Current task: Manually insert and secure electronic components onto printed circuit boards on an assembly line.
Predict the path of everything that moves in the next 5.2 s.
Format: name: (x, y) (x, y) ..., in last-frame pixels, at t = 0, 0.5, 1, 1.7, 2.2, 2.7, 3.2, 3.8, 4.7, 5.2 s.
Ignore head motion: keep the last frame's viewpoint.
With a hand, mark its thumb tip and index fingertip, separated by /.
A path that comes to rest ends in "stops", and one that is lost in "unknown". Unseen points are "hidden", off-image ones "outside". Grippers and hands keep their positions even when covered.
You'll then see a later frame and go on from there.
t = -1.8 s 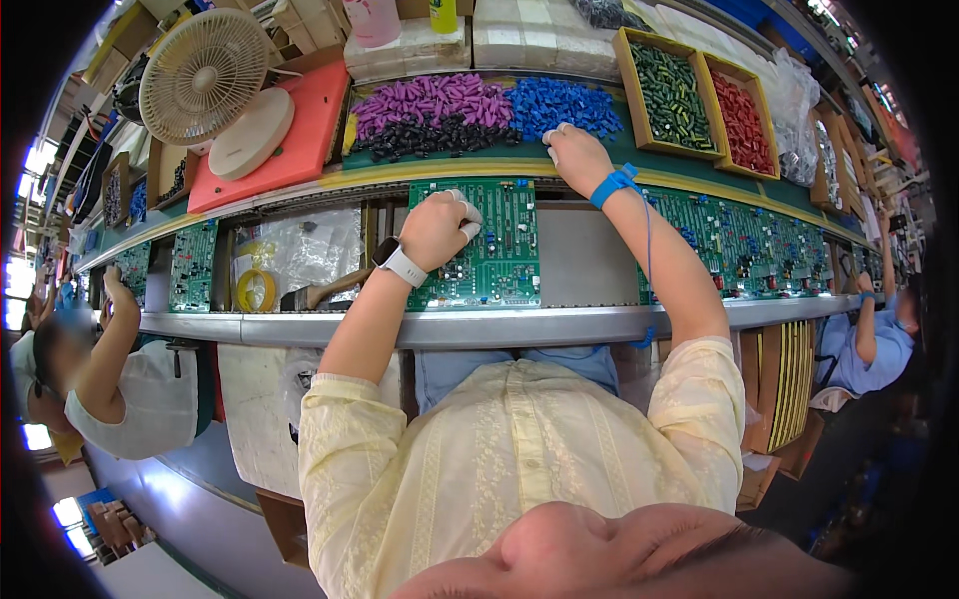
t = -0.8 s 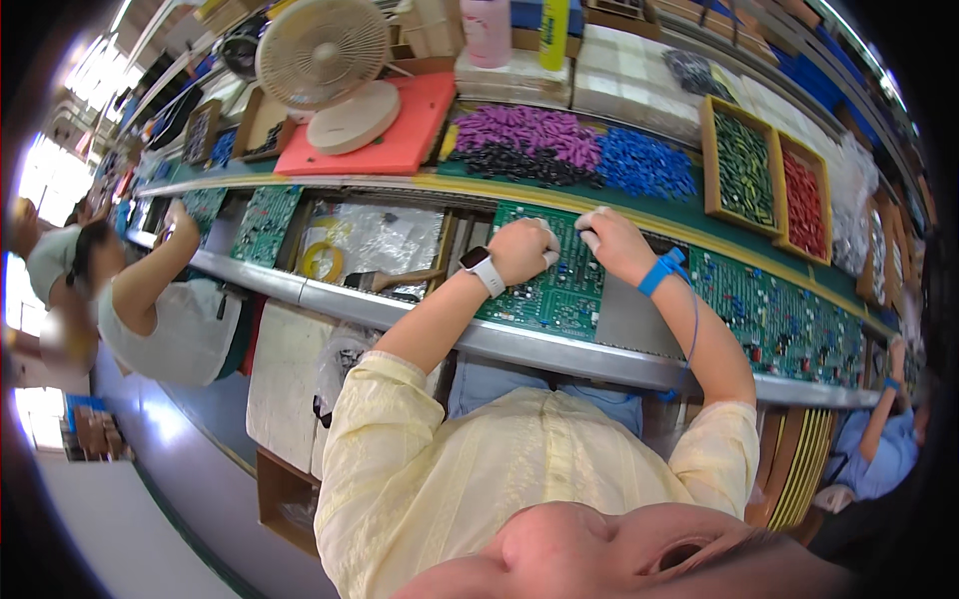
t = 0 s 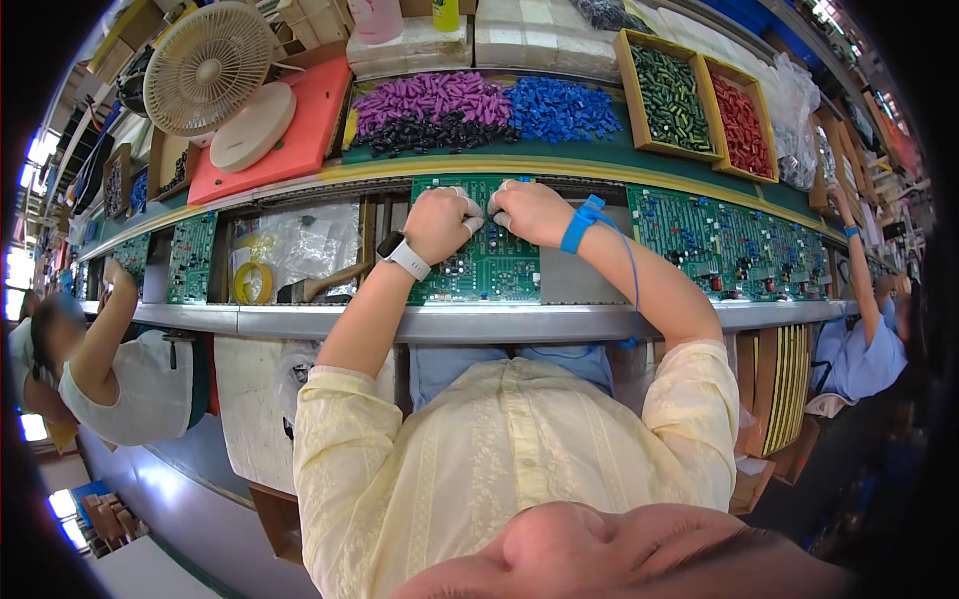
left hand: (475, 224)/(476, 221) (477, 225)/(475, 219) (493, 208)/(491, 190) (488, 207)/(486, 193) (470, 206)/(475, 196) (481, 215)/(488, 209) (481, 216)/(488, 200) (472, 197)/(475, 186) (435, 101)/(429, 93) (434, 95)/(422, 93)
right hand: (499, 220)/(499, 213) (499, 221)/(500, 214) (503, 203)/(503, 197) (498, 199)/(491, 198) (500, 200)/(495, 196) (507, 216)/(507, 210) (508, 219)/(501, 213) (510, 216)/(502, 212) (610, 199)/(602, 189) (739, 156)/(746, 146)

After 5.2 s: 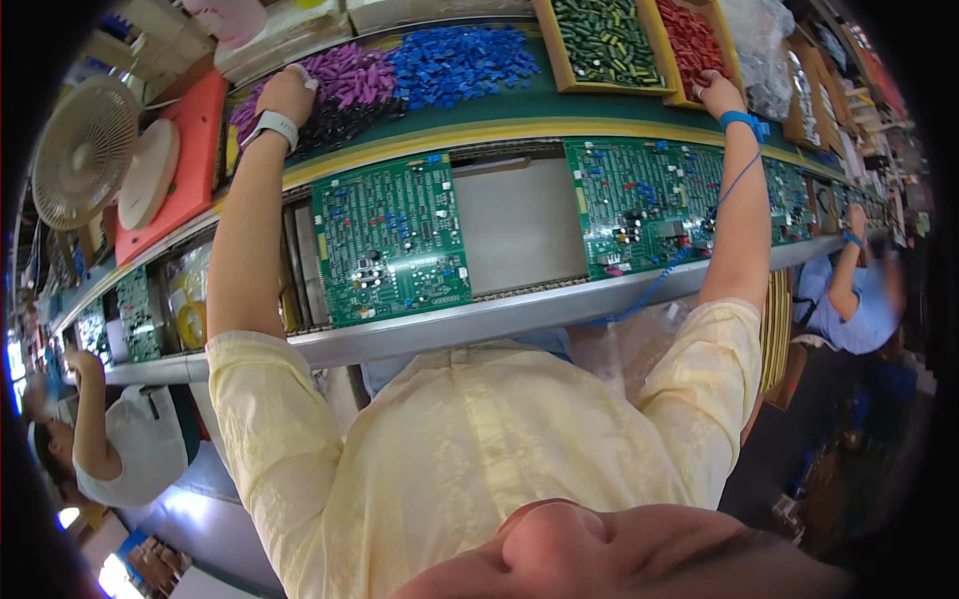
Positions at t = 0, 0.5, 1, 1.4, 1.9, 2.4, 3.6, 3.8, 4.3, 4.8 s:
purple capacitor: hidden (278, 140) (335, 317) (345, 315) hidden hidden hidden hidden (360, 320) (360, 320)
red capacitor: hidden hidden hidden (587, 163) (464, 292) (461, 280) stops
dark green capacitor: hidden hidden hidden hidden hidden hidden hidden hidden (559, 62) (403, 229)
left hand: (318, 78)/(306, 79) (286, 109)/(275, 98) (343, 313)/(346, 302) (344, 310)/(349, 296) (352, 311)/(362, 299) (356, 311)/(357, 287) (361, 283)/(356, 260) (365, 274)/(360, 250) (361, 263)/(362, 238) (386, 226)/(400, 196)
right hand: (696, 86)/(704, 73) (695, 68)/(696, 66) (698, 47)/(695, 39) (600, 145)/(584, 118) (484, 286)/(473, 267) (481, 272)/(478, 262) (613, 53)/(613, 36) (621, 47)/(621, 36) (552, 65)/(558, 44) (408, 241)/(401, 215)

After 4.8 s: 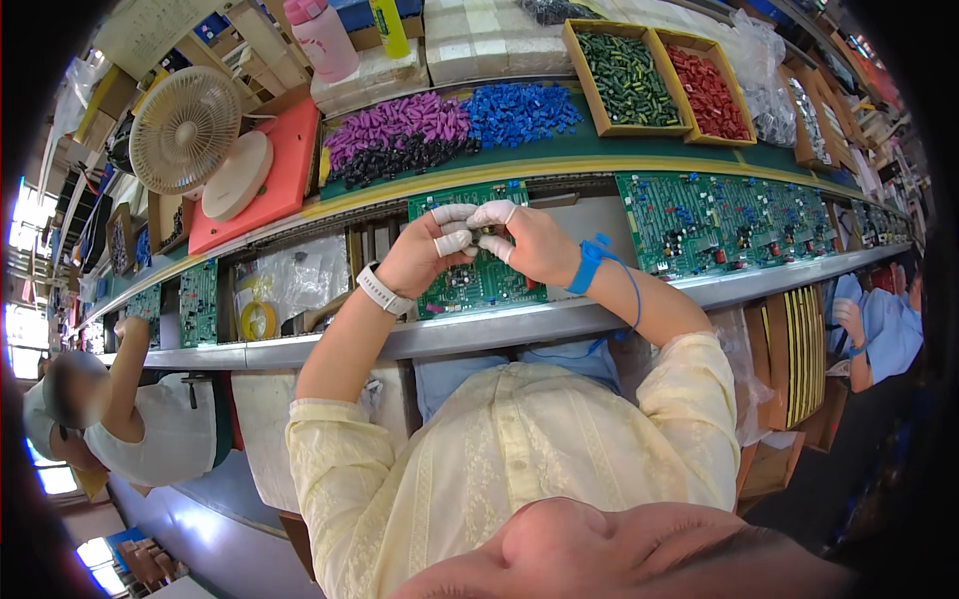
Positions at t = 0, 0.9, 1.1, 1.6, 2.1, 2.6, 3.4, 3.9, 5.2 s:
left hand: (464, 230)/(475, 211) (456, 267)/(454, 259) (460, 267)/(457, 260) (459, 272)/(464, 259) (308, 347)/(301, 334) (300, 407)/(299, 400) (325, 377)/(322, 367) (333, 382)/(332, 377) (366, 323)/(370, 310)
right hand: (482, 243)/(478, 219) (491, 233)/(484, 223) (492, 239)/(490, 229) (486, 256)/(477, 246) (488, 249)/(486, 243) (489, 250)/(484, 243) (573, 233)/(565, 222) (685, 245)/(679, 236) (755, 384)/(741, 378)

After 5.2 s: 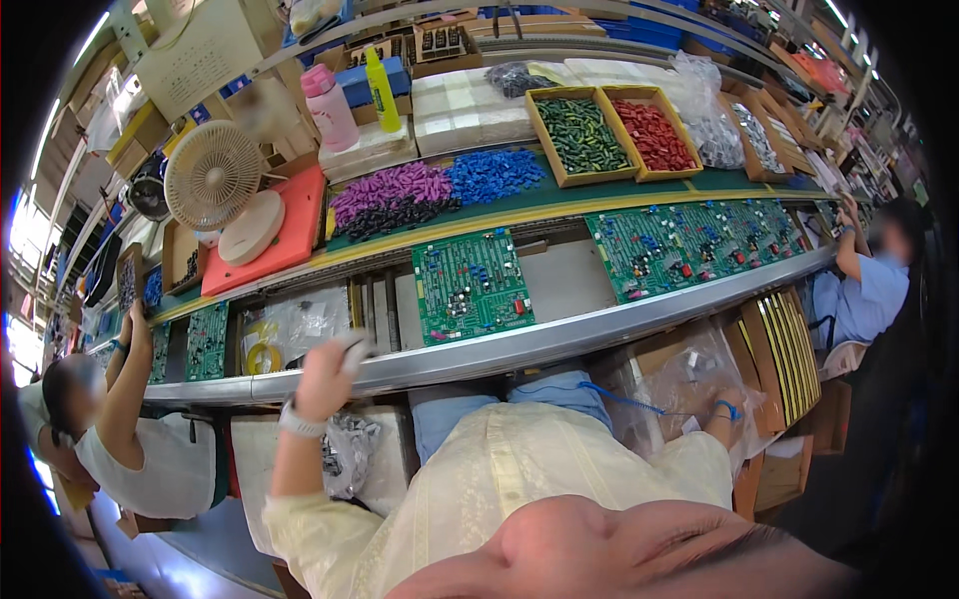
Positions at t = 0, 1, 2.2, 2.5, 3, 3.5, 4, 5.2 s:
green printed circuit board: (472, 285) (472, 285) (472, 285) (472, 285) (472, 285) (472, 285) (469, 288) (549, 264)
transistor with metal heat sink: hidden hidden (530, 307) (521, 306) (510, 296) (511, 301) (507, 301) hidden
left hand: (367, 351)/(370, 342) (416, 306)/(413, 294) (430, 344)/(434, 336) (433, 344)/(436, 335) (435, 343)/(438, 334) (440, 338)/(444, 331) (441, 336)/(445, 328) (187, 360)/(183, 366)
right hand: (745, 391)/(730, 391) (709, 384)/(714, 382) (545, 316)/(527, 296) (531, 313)/(524, 296) (521, 307)/(497, 285) (516, 313)/(502, 292) (516, 312)/(497, 286) (488, 341)/(503, 327)

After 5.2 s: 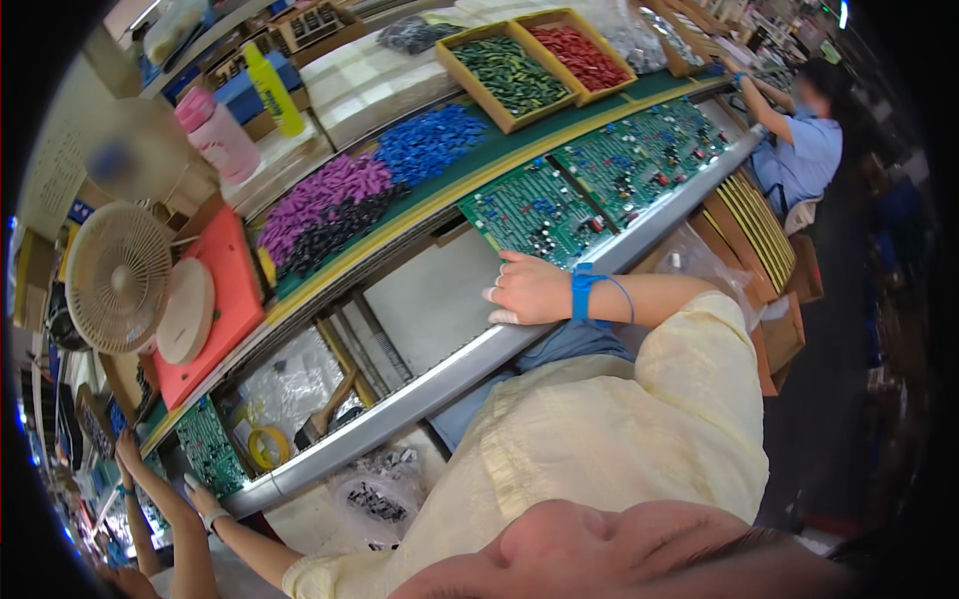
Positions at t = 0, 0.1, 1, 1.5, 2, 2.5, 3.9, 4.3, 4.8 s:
green printed circuit board: (536, 219) (544, 218) (652, 154) stops
green printed circuit board: (211, 446) (211, 446) (233, 437) (260, 409) (359, 339) (443, 285) stops
left hand: (186, 468)/(185, 474) (188, 463)/(187, 469) (209, 465)/(218, 473) (233, 458)/(239, 461) (309, 398)/(322, 402) (398, 260)/(392, 262) (402, 251)/(402, 237) (405, 260)/(403, 249) (422, 273)/(420, 265)
right hand: (496, 319)/(503, 298) (501, 314)/(510, 294) (615, 190)/(621, 185) (490, 156)/(473, 146) (452, 167)/(435, 165) (447, 179)/(441, 171) (446, 265)/(437, 265) (469, 187)/(453, 181) (485, 242)/(477, 239)

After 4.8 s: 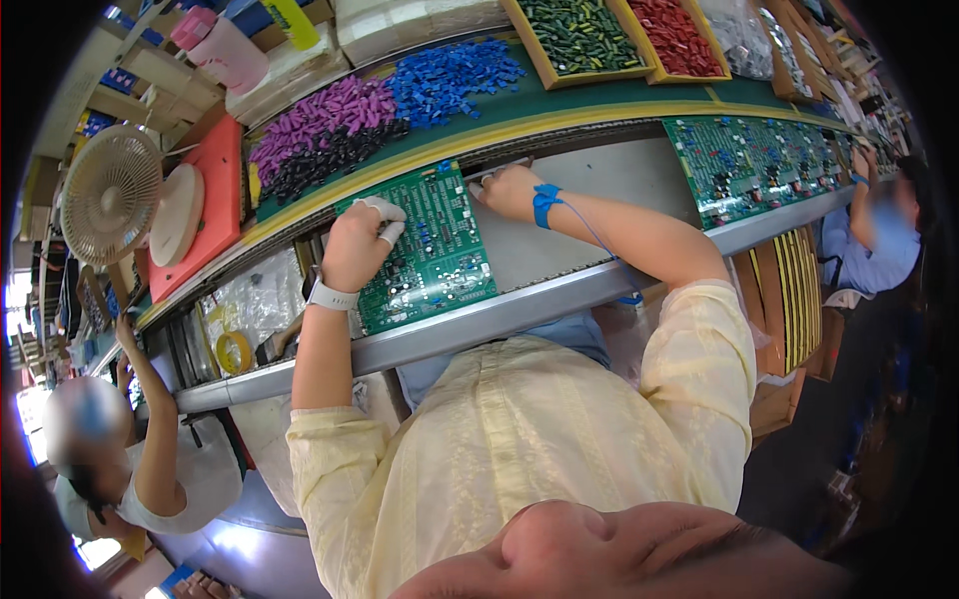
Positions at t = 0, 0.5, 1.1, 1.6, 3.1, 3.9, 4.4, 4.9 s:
purple capacitor: hidden hidden hidden hidden hidden hidden (375, 269) (391, 320)
left hand: (398, 228)/(399, 219) (410, 227)/(409, 225) (367, 173)/(364, 162) (338, 130)/(332, 124) (344, 171)/(341, 157) (327, 117)/(316, 106) (367, 271)/(368, 260) (386, 319)/(390, 311)
right hand: (493, 198)/(487, 191) (503, 200)/(500, 198) (441, 204)/(430, 200) (429, 207)/(419, 205) (428, 217)/(418, 215) (664, 63)/(668, 46) (665, 51)/(671, 43) (659, 35)/(656, 27)

